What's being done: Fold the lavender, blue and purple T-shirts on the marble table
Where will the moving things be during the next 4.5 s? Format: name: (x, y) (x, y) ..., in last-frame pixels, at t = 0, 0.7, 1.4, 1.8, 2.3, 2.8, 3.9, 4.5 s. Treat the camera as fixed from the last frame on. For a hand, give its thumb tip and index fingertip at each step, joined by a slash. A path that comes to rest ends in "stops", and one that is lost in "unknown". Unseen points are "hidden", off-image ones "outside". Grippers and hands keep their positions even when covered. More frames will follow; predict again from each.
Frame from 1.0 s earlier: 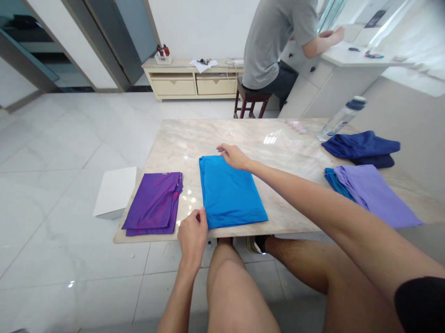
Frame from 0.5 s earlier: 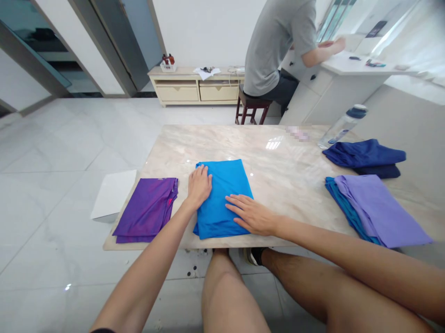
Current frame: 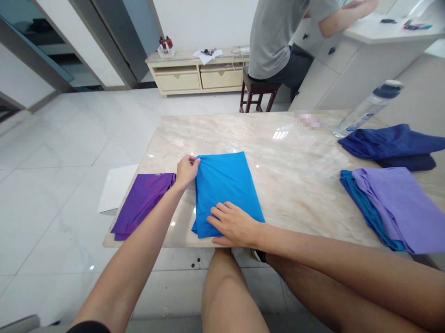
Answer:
bright blue T-shirt: (226, 190) (224, 189) (219, 193) (222, 191) (229, 176) hidden (248, 220) (191, 235)
left hand: (199, 160)/(198, 162) (205, 182)/(205, 171) (202, 174)/(196, 179) (205, 178)/(202, 182) (139, 119)/(130, 138) unknown
right hand: (212, 241)/(211, 223) (209, 221)/(203, 221) (241, 180)/(246, 187) (238, 182)/(245, 186) (348, 126)/(331, 151) unknown

